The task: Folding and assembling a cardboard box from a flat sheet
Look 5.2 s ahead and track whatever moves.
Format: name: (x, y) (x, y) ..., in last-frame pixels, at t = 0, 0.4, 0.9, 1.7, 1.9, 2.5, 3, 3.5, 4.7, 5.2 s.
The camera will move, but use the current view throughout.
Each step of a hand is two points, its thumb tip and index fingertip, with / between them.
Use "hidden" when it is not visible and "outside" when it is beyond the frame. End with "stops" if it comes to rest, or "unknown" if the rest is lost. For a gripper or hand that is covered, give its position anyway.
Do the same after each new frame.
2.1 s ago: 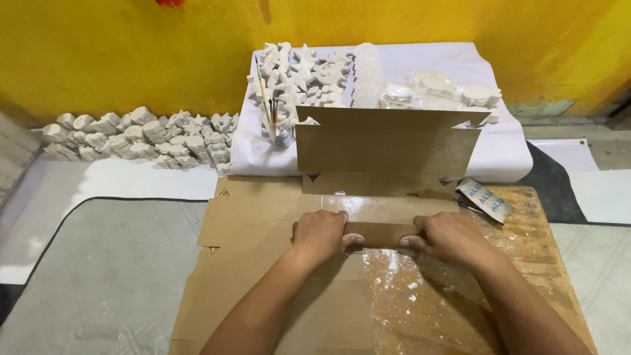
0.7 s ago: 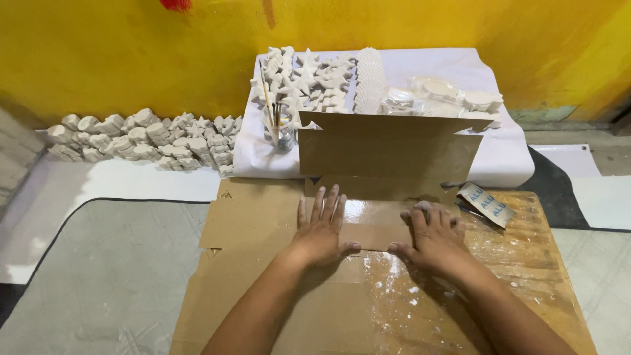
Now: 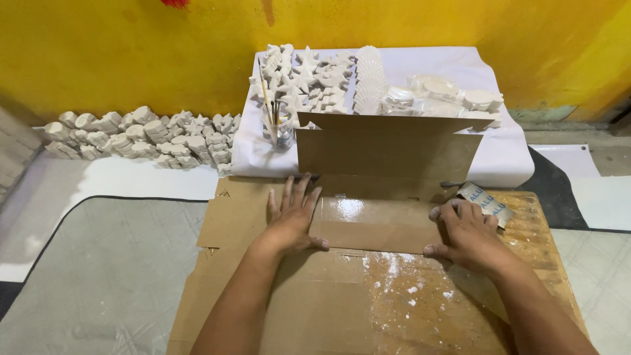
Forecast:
brown die-cut cardboard box blank: (383, 187) (382, 187) (378, 195) (373, 208) (371, 212) (371, 216) (369, 218) (367, 226) (375, 251) (374, 256)
left hand: (329, 251)/(319, 190) (323, 251)/(326, 221) (338, 277)/(326, 265) (309, 187)/(287, 172) (302, 179)/(297, 175) (316, 193)/(310, 193) (307, 194)/(315, 185) (293, 185)/(298, 170) (298, 195)/(301, 207) (319, 208)/(335, 203)
right hand: (423, 251)/(434, 218) (427, 253)/(433, 229) (420, 276)/(425, 267) (439, 274)/(424, 279) (442, 272)/(430, 276) (453, 257)/(438, 259) (442, 262)/(439, 259) (453, 251)/(445, 258) (458, 243)/(463, 256) (451, 236)/(447, 237)

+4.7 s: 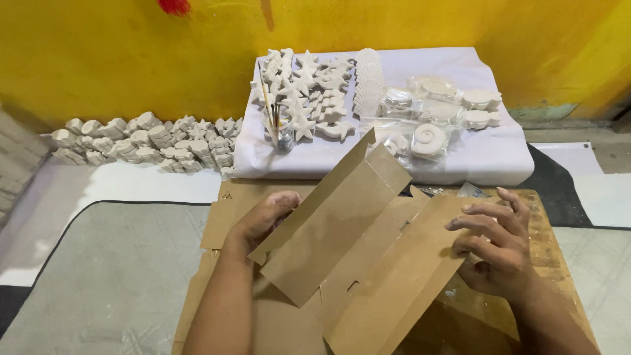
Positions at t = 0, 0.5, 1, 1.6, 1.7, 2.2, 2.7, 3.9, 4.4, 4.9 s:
brown die-cut cardboard box blank: (375, 251) (374, 256) (390, 260) (382, 241) (378, 239) (375, 239) (390, 243) (392, 244) (389, 236) (396, 246)
left hand: (298, 196)/(302, 209) (319, 208)/(335, 204) (336, 243)/(346, 212) (322, 228)/(322, 194) (323, 228)/(319, 190) (323, 239)/(323, 192) (336, 226)/(338, 206) (315, 190)/(322, 179) (296, 182)/(300, 174) (303, 192)/(302, 185)
right hand: (457, 242)/(462, 255) (450, 236)/(446, 237) (453, 236)/(467, 222) (464, 208)/(492, 180) (471, 201)/(470, 181) (438, 248)/(439, 233) (457, 220)/(441, 206) (472, 225)/(451, 198) (464, 212)/(462, 196) (471, 212)/(462, 202)

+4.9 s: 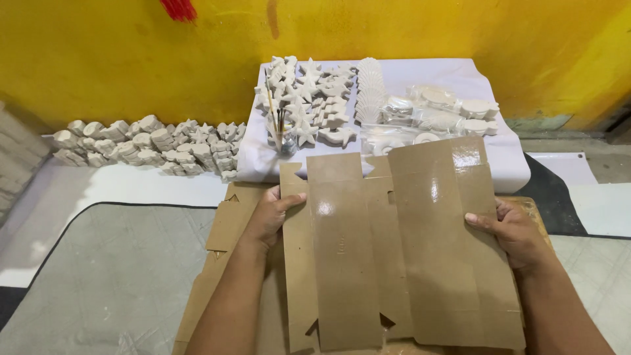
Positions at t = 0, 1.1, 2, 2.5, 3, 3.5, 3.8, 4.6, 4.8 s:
brown die-cut cardboard box blank: (396, 250) (400, 277) (399, 279) (397, 284) (396, 282) (396, 286) stops
left hand: (305, 196)/(304, 190) (324, 220)/(319, 205) (330, 219)/(320, 215) (337, 233)/(324, 222) (326, 223)/(329, 226) (348, 262)/(345, 235) (368, 270)/(345, 235) (353, 252)/(339, 221) (351, 250)/(341, 226)
right hand: (470, 217)/(462, 208) (453, 241)/(451, 234) (446, 240)/(456, 203) (440, 239)/(452, 201) (441, 228)/(455, 194) (437, 230)/(448, 199) (439, 231)/(447, 199) (374, 247)/(366, 207) (377, 238)/(368, 205)

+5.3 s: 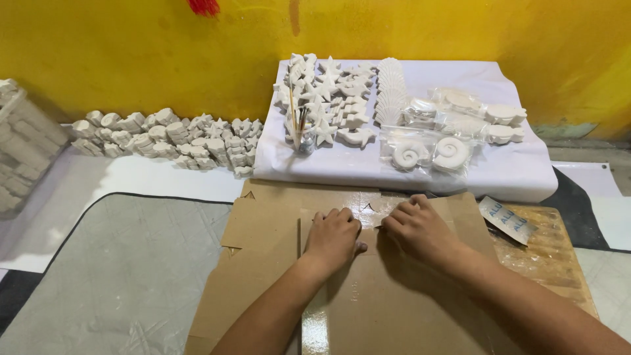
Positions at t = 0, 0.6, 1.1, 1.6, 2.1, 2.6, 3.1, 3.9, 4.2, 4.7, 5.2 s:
left hand: (362, 246)/(356, 231) (363, 239)/(376, 225) (360, 242)/(375, 224) (342, 233)/(313, 206) (331, 220)/(325, 196) (330, 221)/(331, 198) (328, 230)/(328, 223) (356, 272)/(333, 223) (359, 266)/(340, 218) (375, 260)/(344, 218) (375, 257)/(342, 220)
right hand: (387, 227)/(393, 228) (392, 266)/(379, 227) (380, 260)/(378, 227) (385, 257)/(387, 219) (360, 278)/(358, 229) (360, 278)/(358, 229) (360, 279)/(358, 230) (361, 280)/(359, 231) (360, 281)/(361, 231) (367, 295)/(358, 235) (369, 289)/(367, 240)

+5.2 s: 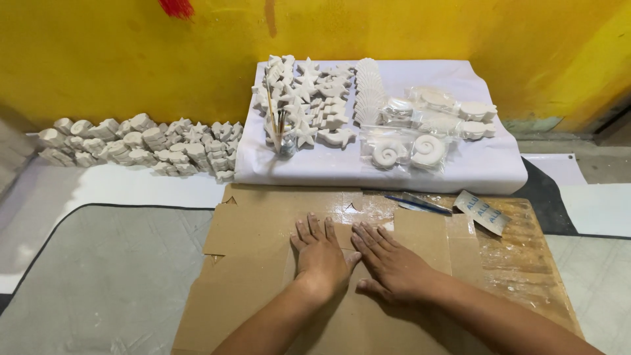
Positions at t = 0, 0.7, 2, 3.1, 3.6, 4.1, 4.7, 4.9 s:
left hand: (360, 253)/(327, 218) (369, 261)/(340, 221) (361, 245)/(364, 228) (372, 266)/(362, 228) (372, 266)/(363, 229) (371, 266)/(362, 231) (356, 229)/(361, 202) (326, 220)/(330, 215)
right hand: (356, 285)/(352, 238) (415, 254)/(415, 210) (396, 238)/(390, 223) (429, 213)/(429, 188) (437, 221)/(433, 215) (428, 254)/(435, 234) (430, 238)/(436, 216) (441, 221)/(441, 214)

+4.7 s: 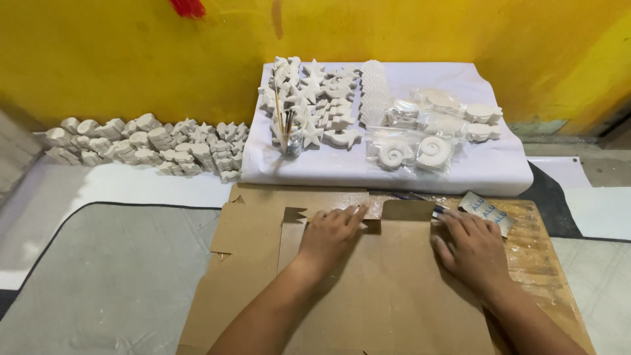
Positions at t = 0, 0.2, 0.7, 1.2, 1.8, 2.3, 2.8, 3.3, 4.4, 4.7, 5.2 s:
brown die-cut cardboard box blank: (385, 287) (385, 286) (396, 271) (445, 276) (418, 286) (420, 294) (417, 291) (421, 278) stops
left hand: (361, 229)/(366, 203) (331, 221)/(336, 216) (317, 211)/(324, 206) (342, 202)/(337, 211) (336, 245)/(335, 244) (320, 280)/(308, 267) (337, 211)/(326, 186) (326, 221)/(330, 196) (336, 252)/(329, 235) (344, 255)/(334, 235) (354, 249)/(346, 222)
right hand: (435, 239)/(441, 218) (445, 223)/(445, 216) (464, 230)/(460, 218) (427, 176)/(415, 175) (360, 182)/(352, 162) (385, 221)/(401, 191) (364, 223)/(362, 199) (366, 216)/(354, 197) (365, 240)/(356, 224) (353, 257)/(353, 226) (352, 264)/(354, 228)

